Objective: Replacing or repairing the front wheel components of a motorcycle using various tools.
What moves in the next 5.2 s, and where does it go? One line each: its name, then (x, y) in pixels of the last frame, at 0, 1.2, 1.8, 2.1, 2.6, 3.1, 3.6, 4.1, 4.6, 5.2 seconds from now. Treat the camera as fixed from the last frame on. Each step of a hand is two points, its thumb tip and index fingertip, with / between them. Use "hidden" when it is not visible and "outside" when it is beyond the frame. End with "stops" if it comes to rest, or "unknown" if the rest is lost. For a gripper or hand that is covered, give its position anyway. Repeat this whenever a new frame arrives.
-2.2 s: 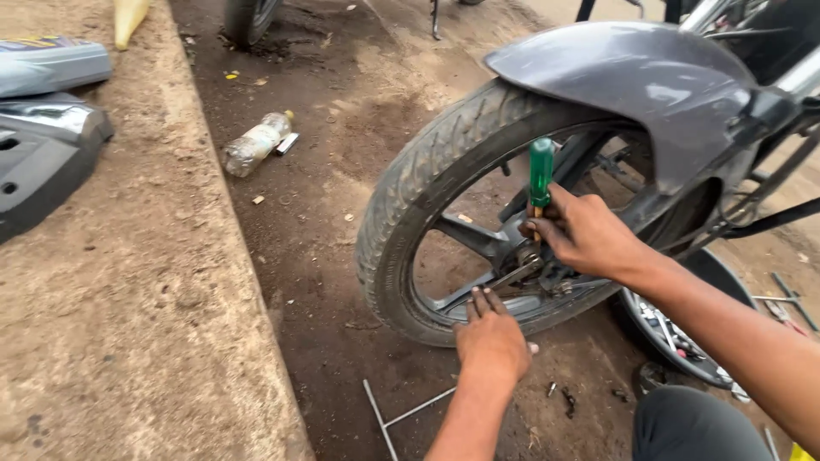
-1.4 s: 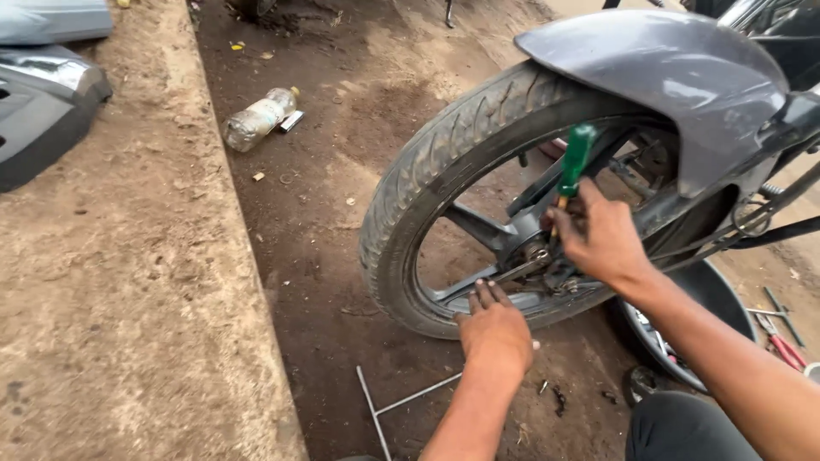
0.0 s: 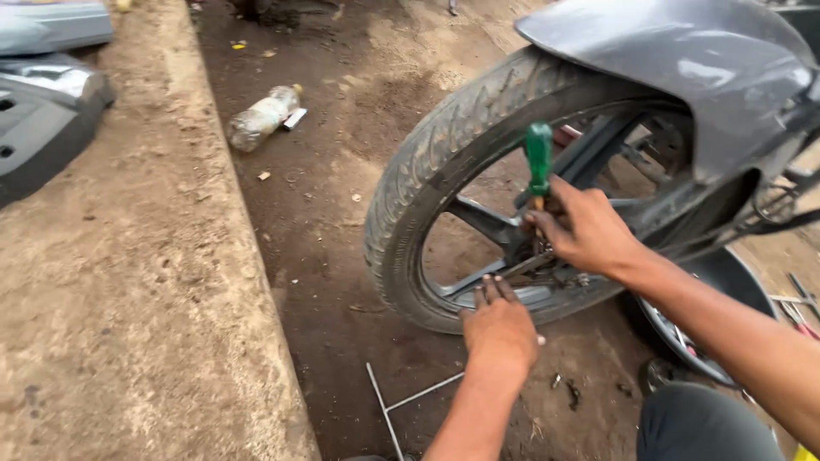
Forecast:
green-handled screwdriver: (539, 188) (528, 203) (531, 198) (553, 163) (534, 195) (508, 214) (532, 176) (546, 175) (554, 173) (544, 184)
right hand: (532, 218)/(535, 204) (535, 228)/(542, 215) (541, 225)/(545, 211) (550, 201)/(551, 191) (538, 225)/(545, 214) (518, 234)/(520, 219) (530, 212)/(533, 205) (540, 208)/(541, 206) (544, 206)/(545, 203) (537, 213)/(541, 207)

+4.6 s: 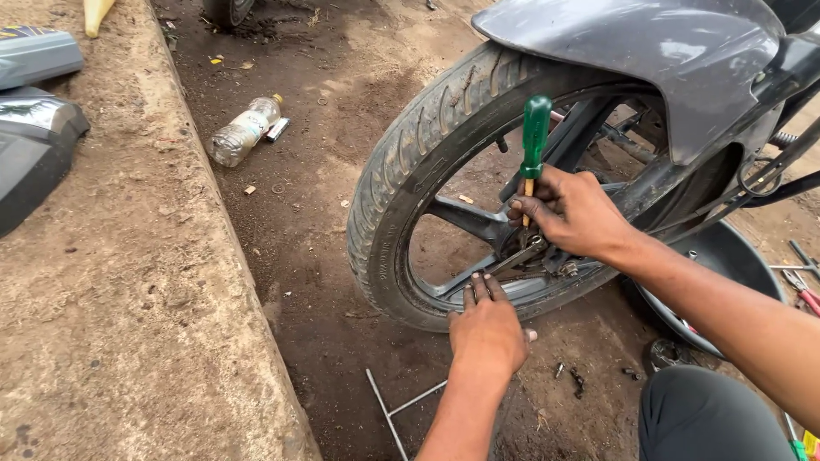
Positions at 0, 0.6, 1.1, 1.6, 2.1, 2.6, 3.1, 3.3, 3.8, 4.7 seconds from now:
green-handled screwdriver: (530, 168) (522, 179) (495, 204) (537, 166) (528, 181) (527, 181) (522, 188) (529, 185) (518, 186) (539, 173)
right hand: (523, 202)/(525, 198) (517, 209)/(521, 202) (509, 229)/(516, 221) (523, 200)/(529, 197) (520, 208)/(522, 202) (520, 214)/(522, 207) (516, 216)/(517, 210) (518, 212)/(518, 205) (512, 220)/(515, 215) (518, 209)/(521, 197)

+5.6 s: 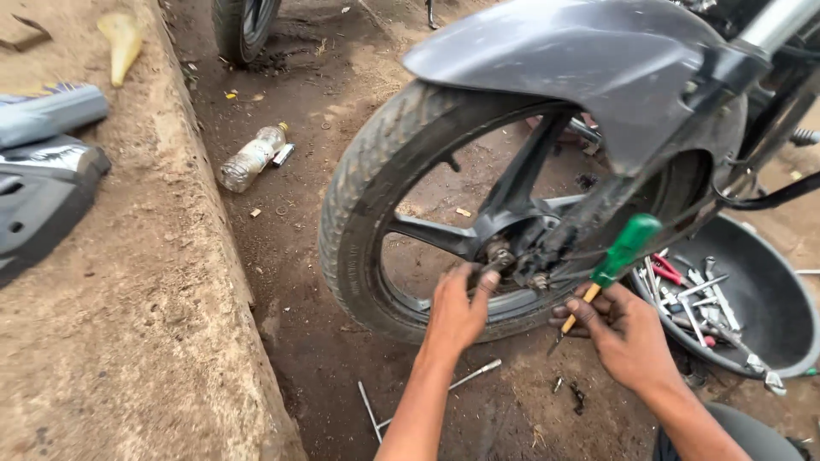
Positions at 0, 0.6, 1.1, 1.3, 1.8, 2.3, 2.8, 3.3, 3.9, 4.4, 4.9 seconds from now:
green-handled screwdriver: (600, 279) (616, 286) (689, 259) (685, 258) (646, 236) (570, 206) (560, 193) (557, 200) (669, 263) (687, 297) (697, 302)
left hand: (493, 273)/(478, 268) (490, 267)/(477, 264) (488, 261)/(474, 266) (496, 266)/(485, 271) (505, 271)/(477, 272) (501, 274)/(474, 284) stops
right hand: (577, 297)/(574, 291) (610, 305)/(608, 299) (647, 278)/(655, 256) (652, 266)/(670, 243) (630, 238)/(661, 208) (554, 215)/(637, 144) (547, 196)/(598, 152) (536, 203)/(539, 196) (640, 255)/(651, 240) (673, 294)/(675, 288) (679, 295)/(677, 290)

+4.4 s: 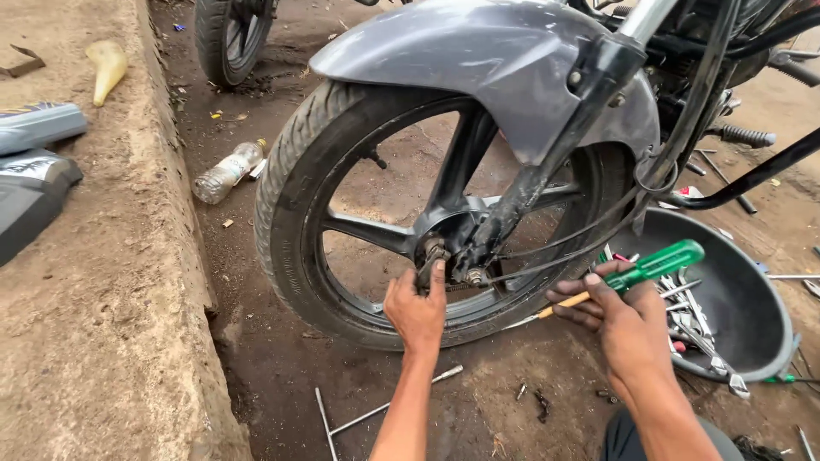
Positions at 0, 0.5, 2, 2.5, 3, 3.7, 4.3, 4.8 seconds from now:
green-handled screwdriver: (611, 282) (621, 287) (610, 294) (602, 292) (607, 295) (610, 298) (610, 302) (607, 305)
left hand: (442, 268)/(425, 281) (429, 275)/(423, 282) (435, 279)/(435, 273) (437, 276)/(439, 278) (438, 281)/(431, 276) (438, 284)/(428, 282) (432, 279)/(428, 276) (425, 278)/(421, 270)
right hand: (598, 280)/(600, 274) (602, 280)/(601, 275) (591, 291)/(588, 282) (583, 292)/(580, 283) (585, 295)/(583, 284) (590, 299)/(587, 289) (589, 302)/(586, 291) (587, 307)/(583, 296)

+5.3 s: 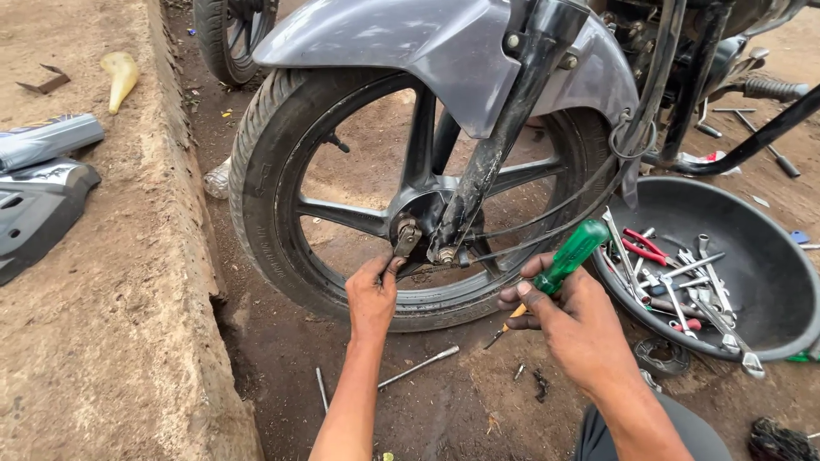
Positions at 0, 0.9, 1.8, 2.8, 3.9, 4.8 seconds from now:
green-handled screwdriver: (546, 283) (542, 281) (532, 279) (510, 288) (515, 296) (447, 220)
right hand: (523, 286)/(523, 272) (522, 286)/(521, 274) (512, 281)/(513, 268) (485, 296)/(491, 287) (488, 306)/(493, 291) (442, 227)/(439, 214)

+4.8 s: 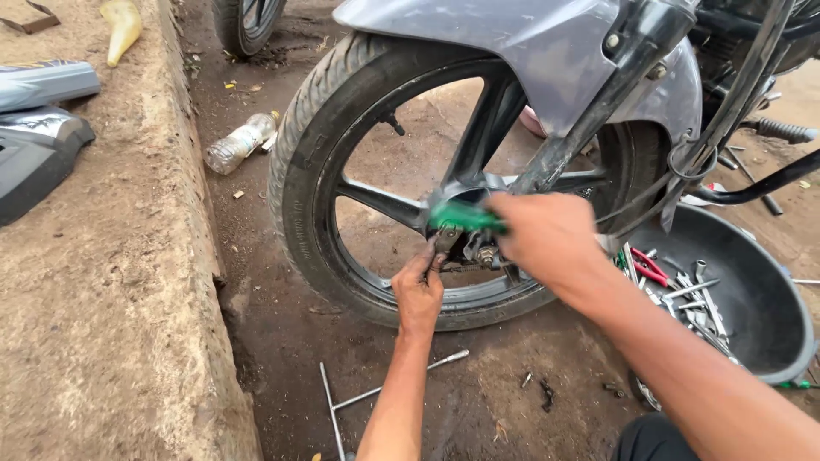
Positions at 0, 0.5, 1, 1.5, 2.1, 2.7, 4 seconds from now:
green-handled screwdriver: (506, 223) (469, 213) (457, 204) (451, 204) (449, 200) (455, 195) (734, 389)
metal brake arm lever: (443, 245) (436, 241) (434, 234) (431, 236) (430, 234) (432, 231) (424, 232)
left hand: (435, 261)/(433, 242) (428, 258)/(427, 236) (425, 246)/(423, 231) (423, 246)/(422, 231) (420, 247)/(419, 231) (425, 243)/(421, 228) (401, 267)/(398, 265)
right hand: (501, 229)/(497, 215) (453, 222)/(456, 213) (440, 219)/(449, 205) (439, 224)/(439, 201) (437, 223)/(434, 194) (442, 220)/(439, 193) (758, 430)/(755, 416)

